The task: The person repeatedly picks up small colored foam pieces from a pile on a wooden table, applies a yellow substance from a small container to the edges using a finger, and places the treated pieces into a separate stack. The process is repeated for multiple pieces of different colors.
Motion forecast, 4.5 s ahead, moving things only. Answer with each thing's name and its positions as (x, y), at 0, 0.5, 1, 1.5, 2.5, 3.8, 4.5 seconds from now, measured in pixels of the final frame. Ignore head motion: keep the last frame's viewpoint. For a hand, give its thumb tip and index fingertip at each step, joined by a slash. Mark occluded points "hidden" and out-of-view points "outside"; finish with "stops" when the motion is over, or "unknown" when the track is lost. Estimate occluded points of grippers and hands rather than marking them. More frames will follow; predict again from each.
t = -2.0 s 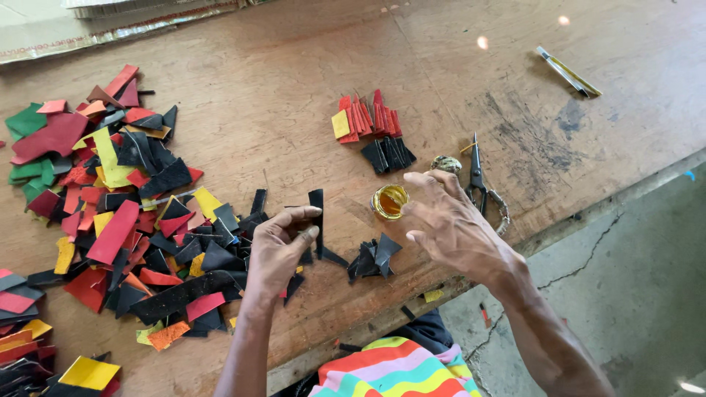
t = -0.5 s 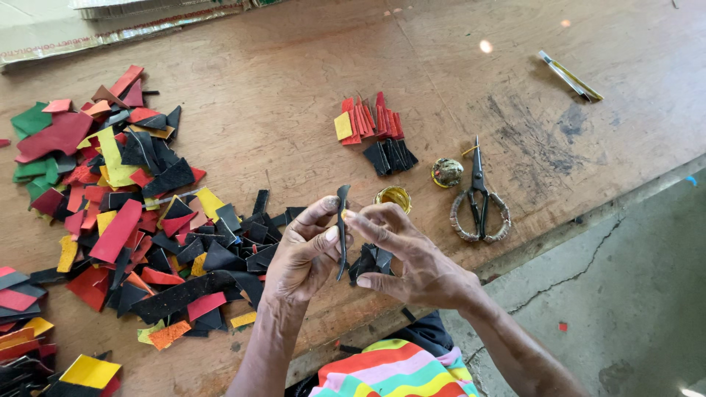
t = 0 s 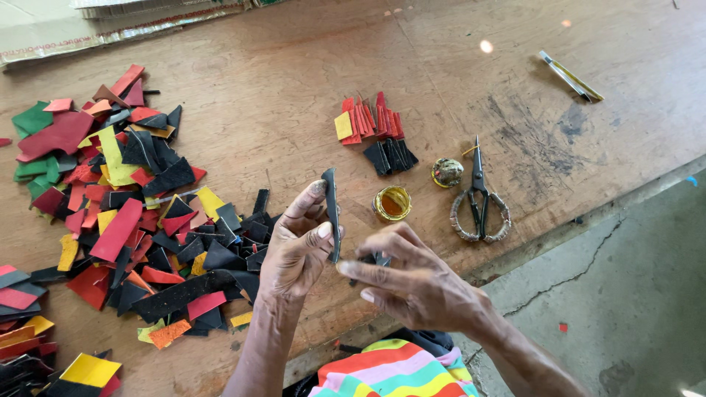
long black foam strip: (332, 215) (327, 207) (336, 220) (337, 226) (353, 218) (351, 222) (344, 220)
left hand: (326, 226)/(321, 187) (325, 230)/(315, 179) (331, 243)/(327, 190) (332, 248)/(327, 196) (346, 239)/(335, 197) (336, 239)/(330, 207) (332, 234)/(325, 203)
right hand: (362, 296)/(340, 257) (360, 294)/(336, 264) (367, 250)/(345, 224) (373, 217)/(384, 165) (391, 230)/(401, 164) (385, 261)/(379, 186) (373, 259)/(357, 205)

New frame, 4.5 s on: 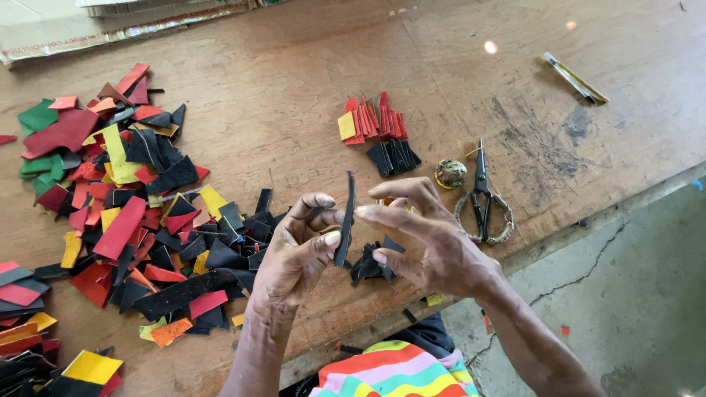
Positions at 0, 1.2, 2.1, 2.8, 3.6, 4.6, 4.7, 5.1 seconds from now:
long black foam strip: (346, 219) (340, 220) (340, 211) (355, 236) (381, 160) stops
left hand: (334, 233)/(328, 202) (327, 237)/(320, 209) (328, 230)/(322, 205) (345, 259)/(340, 216) (366, 159)/(371, 151) (318, 174)/(330, 157) (303, 193)/(308, 176) (312, 236)/(304, 210)
right hand: (375, 259)/(360, 204) (422, 226)/(420, 202) (365, 278)/(347, 226) (417, 174)/(427, 112) (404, 233)/(459, 153) (386, 223)/(426, 158) (382, 225)/(419, 160) (367, 247)/(389, 169)

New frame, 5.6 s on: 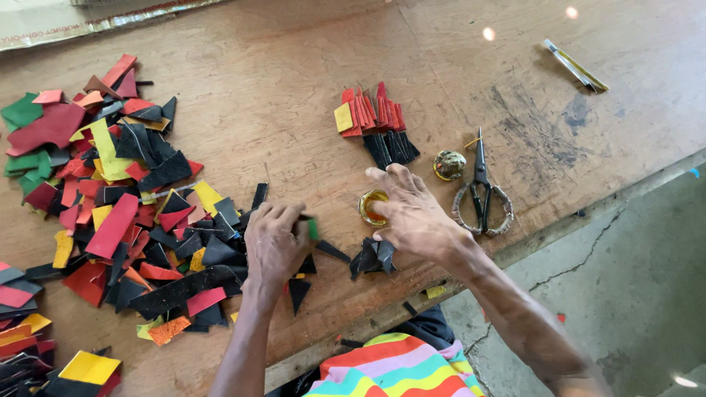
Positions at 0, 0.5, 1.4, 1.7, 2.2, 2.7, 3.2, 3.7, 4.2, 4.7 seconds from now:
black triangular foam piece: (302, 224) (316, 206) (342, 215) (341, 217) (363, 220) (345, 216) (360, 229) (353, 227) (356, 231) (359, 247)
left hand: (300, 218)/(302, 209) (312, 212)/(312, 199) (332, 223)/(335, 200) (332, 221)/(331, 193) (353, 230)/(347, 191) (343, 218)/(338, 200) (353, 233)/(360, 215) (344, 231)/(352, 212) (348, 239)/(358, 221) (353, 254)/(363, 233)
right hand: (377, 237)/(372, 210) (399, 239)/(398, 214) (368, 291)/(347, 240) (366, 284)/(347, 245) (375, 218)/(400, 159) (383, 250)/(382, 199) (378, 267)/(372, 206) (382, 253)/(370, 224) (394, 236)/(370, 218) (389, 227)/(367, 209)

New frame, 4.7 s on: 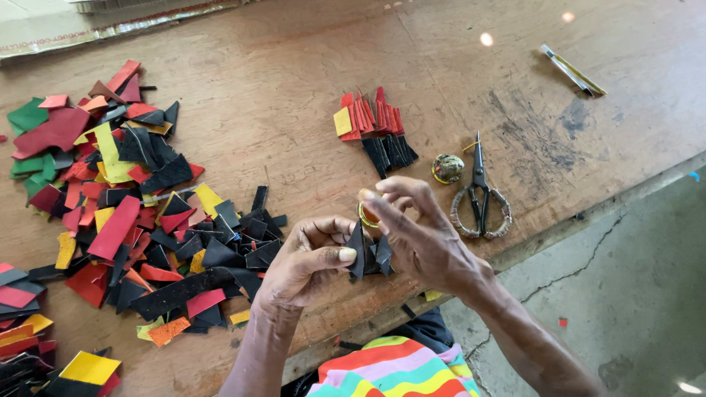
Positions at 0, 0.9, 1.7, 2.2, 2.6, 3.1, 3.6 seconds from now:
black triangular foam piece: (355, 247) (349, 211) (369, 156) (369, 151) (364, 155) stops
wide black foam piece: (169, 175) (169, 175) (169, 175) (169, 175) (169, 175) (169, 178) (231, 178)
left hand: (349, 255)/(360, 234) (347, 223)/(346, 212) (365, 163)/(369, 156) (362, 165)/(371, 156) (354, 166)/(357, 147) (209, 207)/(192, 186) (241, 196)/(237, 187)
right hand: (386, 228)/(363, 210) (403, 171)/(394, 130) (435, 206)/(439, 164) (433, 212)/(429, 180) (425, 216)/(423, 183) (414, 223)/(409, 190) (396, 239)/(389, 198)

